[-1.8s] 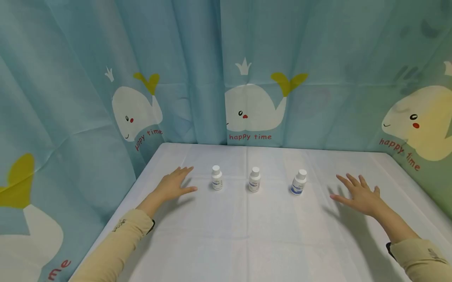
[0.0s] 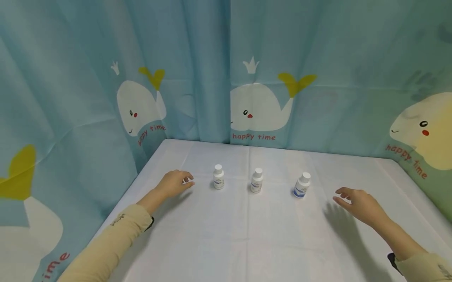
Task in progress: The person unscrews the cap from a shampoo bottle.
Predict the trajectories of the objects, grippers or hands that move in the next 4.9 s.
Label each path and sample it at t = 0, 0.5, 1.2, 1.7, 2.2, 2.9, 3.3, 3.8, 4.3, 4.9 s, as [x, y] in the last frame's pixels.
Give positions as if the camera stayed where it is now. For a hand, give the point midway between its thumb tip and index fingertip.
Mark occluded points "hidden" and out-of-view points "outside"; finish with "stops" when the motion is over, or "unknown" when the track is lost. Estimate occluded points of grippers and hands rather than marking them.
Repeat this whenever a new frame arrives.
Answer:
left hand: [192, 182] [195, 177] [202, 169] [211, 164] [217, 163] [220, 163] [220, 164] [221, 167] stops
right hand: [337, 199] [323, 201] [297, 202] [279, 200] [258, 196] [237, 185] [230, 181] [223, 177] [219, 180] [218, 180]

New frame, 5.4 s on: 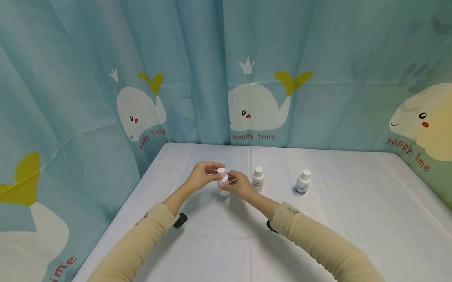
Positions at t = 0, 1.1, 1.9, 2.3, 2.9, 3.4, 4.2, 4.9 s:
small white shampoo bottle: [223, 186] [242, 191] [257, 184] [264, 183] [267, 183] [267, 180] [265, 182] [267, 190]
white screw cap: [221, 172] [240, 178] [250, 169] [256, 168] [259, 168] [256, 164] [254, 164] [257, 171]
left hand: [223, 172] [243, 179] [253, 171] [257, 168] [263, 167] [260, 164] [261, 164] [263, 172]
right hand: [221, 183] [239, 191] [254, 184] [262, 184] [265, 183] [264, 177] [262, 179] [263, 188]

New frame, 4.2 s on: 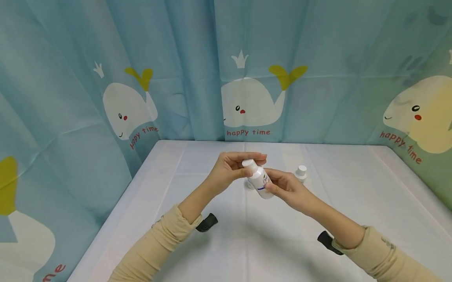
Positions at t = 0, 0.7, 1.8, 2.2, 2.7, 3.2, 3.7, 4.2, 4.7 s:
left hand: [257, 164] [259, 172] [262, 160] [262, 155] [252, 155] [255, 163] [253, 163] [253, 165] [253, 162]
right hand: [258, 179] [260, 188] [258, 175] [258, 176] [261, 178] [261, 181] [259, 179] stops

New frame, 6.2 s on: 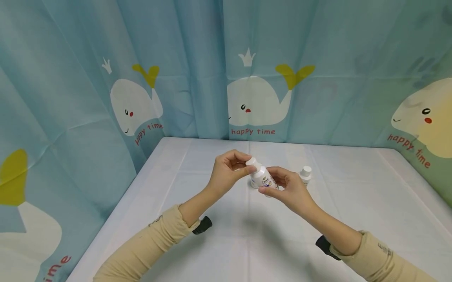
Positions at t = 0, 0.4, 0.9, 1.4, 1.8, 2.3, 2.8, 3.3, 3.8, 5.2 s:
left hand: [253, 165] [255, 159] [253, 155] [256, 163] [257, 164] [260, 167] [259, 168] [254, 157] stops

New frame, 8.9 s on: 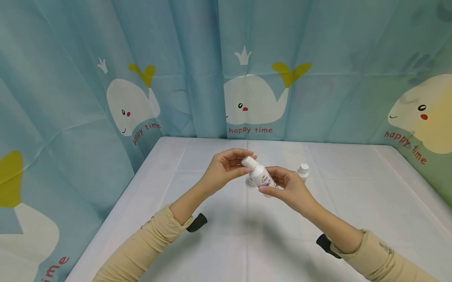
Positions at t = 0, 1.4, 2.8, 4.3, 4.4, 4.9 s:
small white shampoo bottle: [262, 178] [262, 179] [261, 180] [250, 181] [248, 181] [243, 181]
white screw cap: [249, 162] [249, 164] [247, 162] [229, 174] [227, 175] [221, 188]
left hand: [252, 163] [253, 164] [252, 159] [232, 174] [230, 177] [223, 191]
right hand: [259, 182] [259, 184] [258, 184] [246, 180] [245, 181] [239, 183]

